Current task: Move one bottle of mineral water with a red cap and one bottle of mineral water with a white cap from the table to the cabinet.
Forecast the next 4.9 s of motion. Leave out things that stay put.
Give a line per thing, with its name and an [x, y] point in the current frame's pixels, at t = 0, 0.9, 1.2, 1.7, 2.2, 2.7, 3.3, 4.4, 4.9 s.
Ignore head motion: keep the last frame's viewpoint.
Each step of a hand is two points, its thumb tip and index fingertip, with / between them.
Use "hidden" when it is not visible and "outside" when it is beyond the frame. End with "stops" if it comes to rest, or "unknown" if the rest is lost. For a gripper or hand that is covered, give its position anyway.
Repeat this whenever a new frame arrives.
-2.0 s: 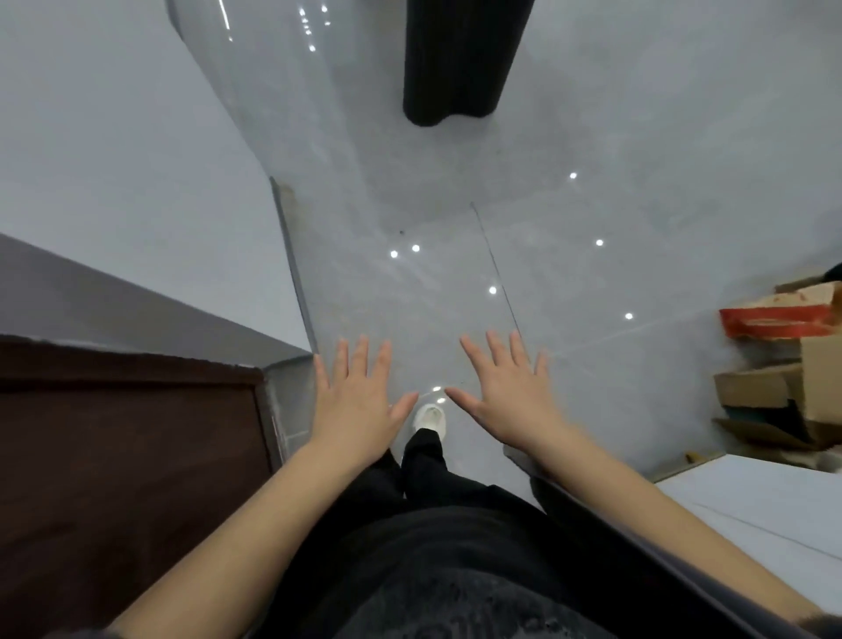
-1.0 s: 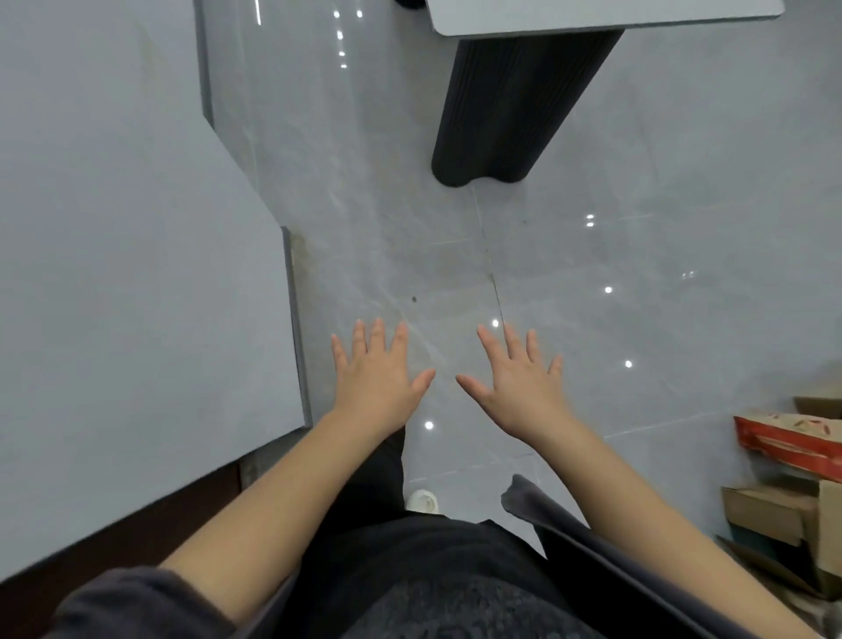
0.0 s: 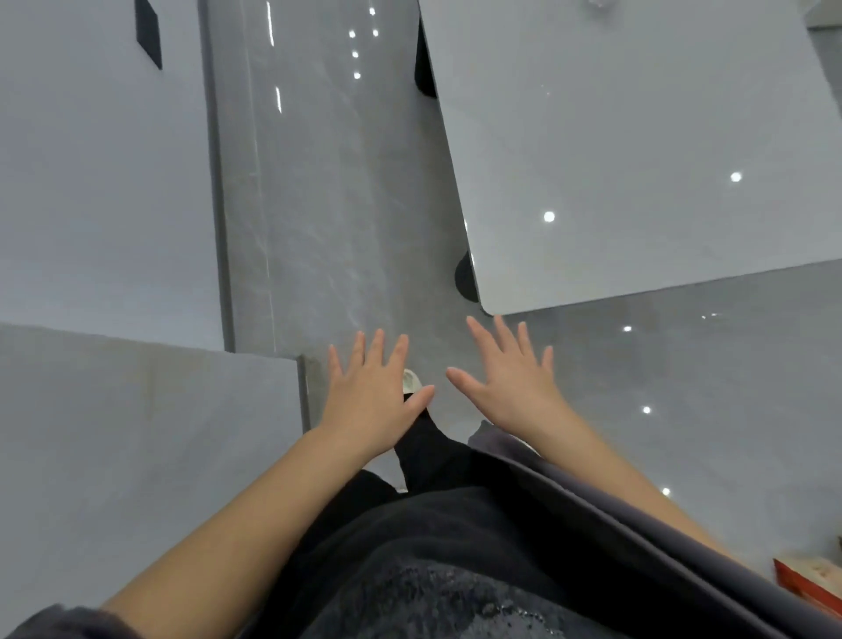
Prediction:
left hand: [432, 378]/[401, 327] [370, 37]/[366, 14] outside outside outside outside outside outside outside
right hand: [447, 364]/[473, 312] [412, 63]/[453, 57] [456, 30]/[497, 32] outside outside outside outside/[561, 1] [280, 37]/[261, 57] outside

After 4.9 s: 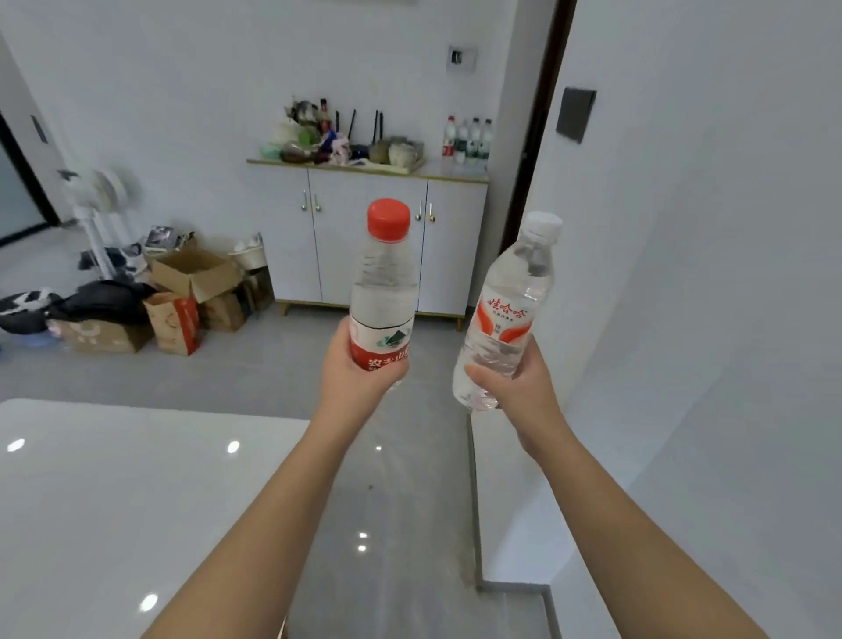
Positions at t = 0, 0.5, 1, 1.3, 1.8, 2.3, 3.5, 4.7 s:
white-capped water bottle with red and white label: [504, 316] [492, 221] [492, 198] [497, 178] [499, 146] [497, 130] [465, 115] [476, 118]
red-capped water bottle: [383, 292] [363, 181] [372, 159] [390, 140] [428, 118] [441, 111] [425, 103] [444, 109]
left hand: [409, 365]/[387, 325] [406, 264]/[372, 220] [411, 242]/[378, 198] [422, 216]/[395, 178] [445, 173]/[423, 145] [455, 157]/[436, 136] [435, 133]/[423, 119] [450, 132]/[443, 121]
right hand: [465, 368]/[487, 331] [456, 294]/[482, 248] [449, 262]/[483, 223] [458, 236]/[488, 202] [472, 184]/[494, 161] [475, 160]/[496, 141] [449, 137]/[460, 125] [464, 134]/[473, 124]

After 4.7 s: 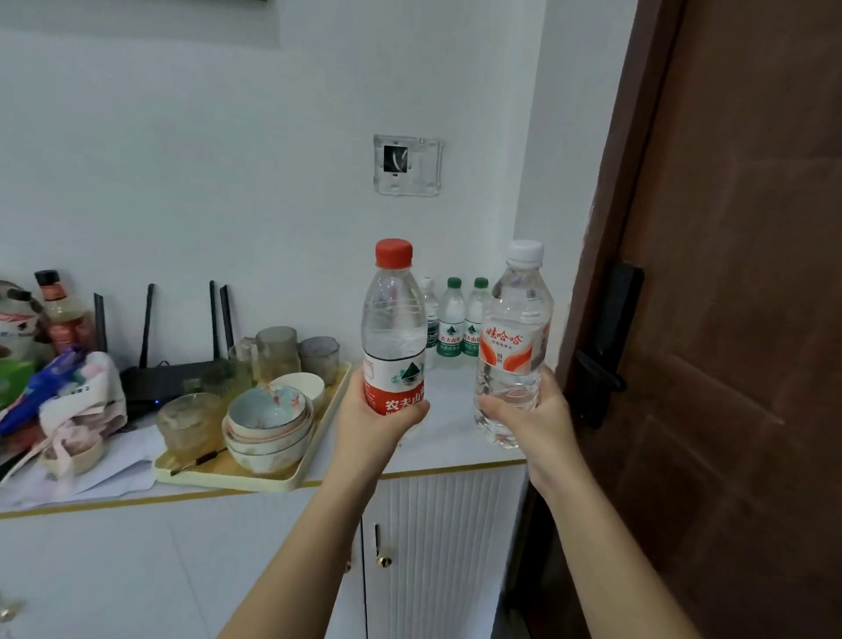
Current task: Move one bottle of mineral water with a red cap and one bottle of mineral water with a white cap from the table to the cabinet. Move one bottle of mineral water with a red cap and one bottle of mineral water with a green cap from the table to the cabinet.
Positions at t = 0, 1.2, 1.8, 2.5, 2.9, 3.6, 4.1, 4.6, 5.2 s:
white-capped water bottle with red and white label: [513, 343] [479, 357] [481, 352] [484, 331] [486, 328] [485, 331] [485, 331] [485, 331] hidden
red-capped water bottle: [393, 336] [429, 359] [434, 352] [454, 335] [456, 336] [457, 332] [455, 329] [455, 329] hidden
left hand: [428, 407]/[395, 369] [444, 402]/[426, 382] [445, 397]/[433, 379] [466, 377]/[448, 363] [461, 381]/[448, 368] [462, 376]/[440, 361] [442, 390]/[419, 364] [393, 479]/[363, 468] outside
right hand: [478, 402]/[505, 363] [457, 394]/[478, 376] [462, 391]/[486, 373] [464, 366]/[492, 358] [473, 367]/[496, 356] [476, 371]/[500, 358] [464, 394]/[481, 364] [397, 453]/[390, 418] outside

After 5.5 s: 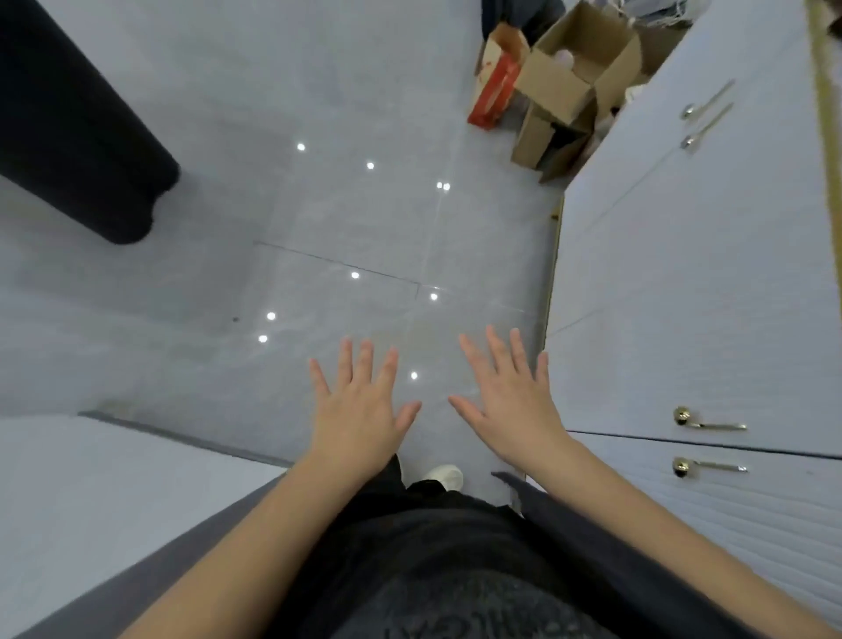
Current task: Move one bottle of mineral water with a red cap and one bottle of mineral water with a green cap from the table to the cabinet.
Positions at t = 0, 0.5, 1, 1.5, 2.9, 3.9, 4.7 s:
left hand: [418, 392]/[389, 341] [274, 361]/[227, 333] [224, 292]/[168, 294] [144, 231]/[93, 236] outside outside outside
right hand: [450, 390]/[465, 329] [308, 344]/[300, 288] [243, 269]/[215, 232] [155, 212]/[130, 177] outside outside outside

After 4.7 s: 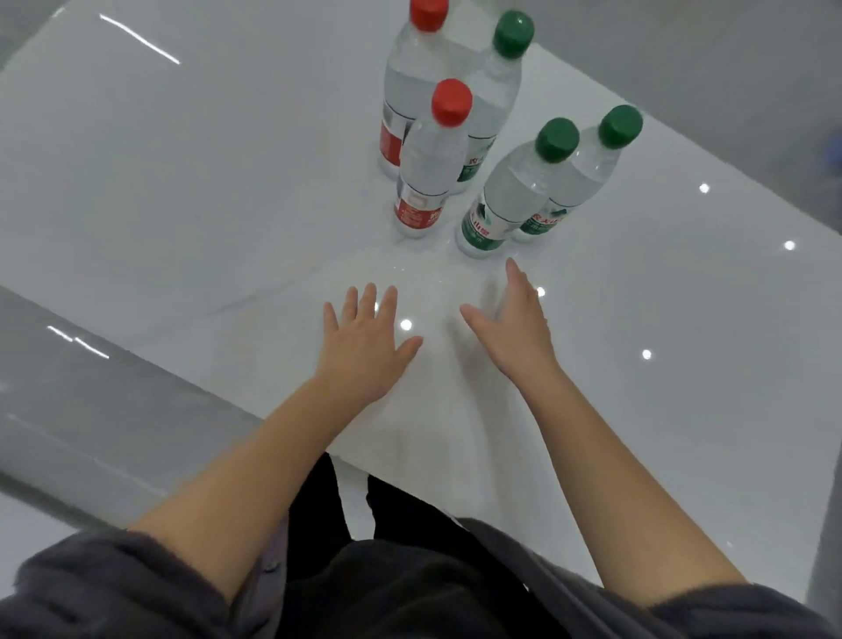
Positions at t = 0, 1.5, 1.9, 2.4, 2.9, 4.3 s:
red-capped water bottle: [430, 161] [409, 287] [495, 427] outside hidden hidden
green-capped water bottle: [513, 191] [488, 352] [539, 561] outside hidden hidden
left hand: [417, 330]/[386, 280] [391, 322]/[401, 277] [458, 480]/[488, 438] outside unknown
right hand: [462, 304]/[512, 258] [428, 335]/[457, 336] [477, 508]/[513, 520] outside unknown

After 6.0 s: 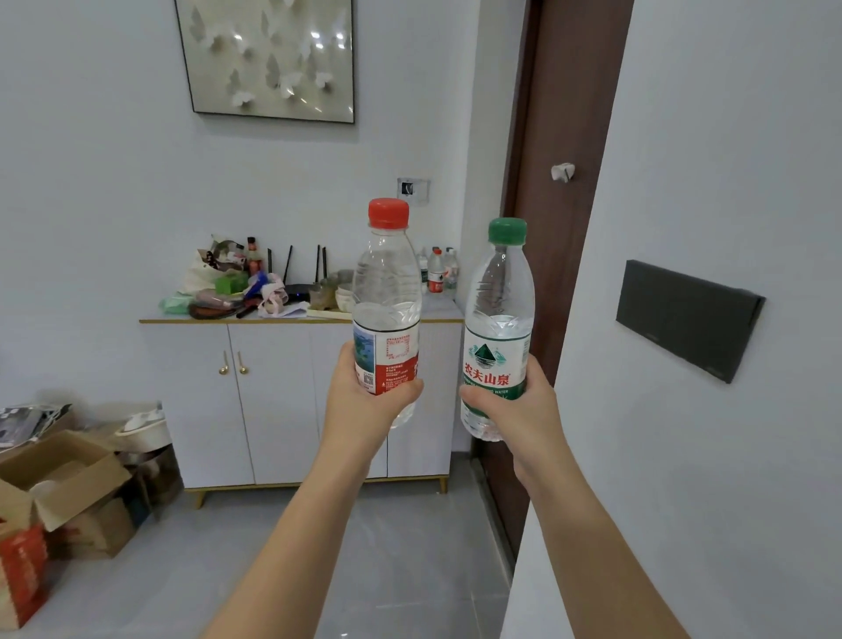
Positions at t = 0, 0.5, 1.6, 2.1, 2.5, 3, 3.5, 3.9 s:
red-capped water bottle: [387, 312] [388, 288] [401, 245] [401, 248] [410, 258] [411, 275] [410, 281] [410, 285]
green-capped water bottle: [497, 329] [468, 294] [448, 253] [439, 249] [439, 259] [436, 280] stops
left hand: [424, 382]/[388, 336] [412, 332]/[387, 302] [413, 271]/[402, 255] [411, 269]/[401, 255] [419, 276]/[410, 265] [420, 290]/[412, 280] [418, 295]/[410, 284] [417, 298]/[407, 291]
right hand: [458, 389]/[493, 346] [441, 334]/[461, 306] [434, 275]/[445, 260] [426, 267]/[436, 256] [429, 275]/[438, 265] [427, 294]/[436, 285] [422, 294]/[431, 283] [426, 301]/[435, 291]

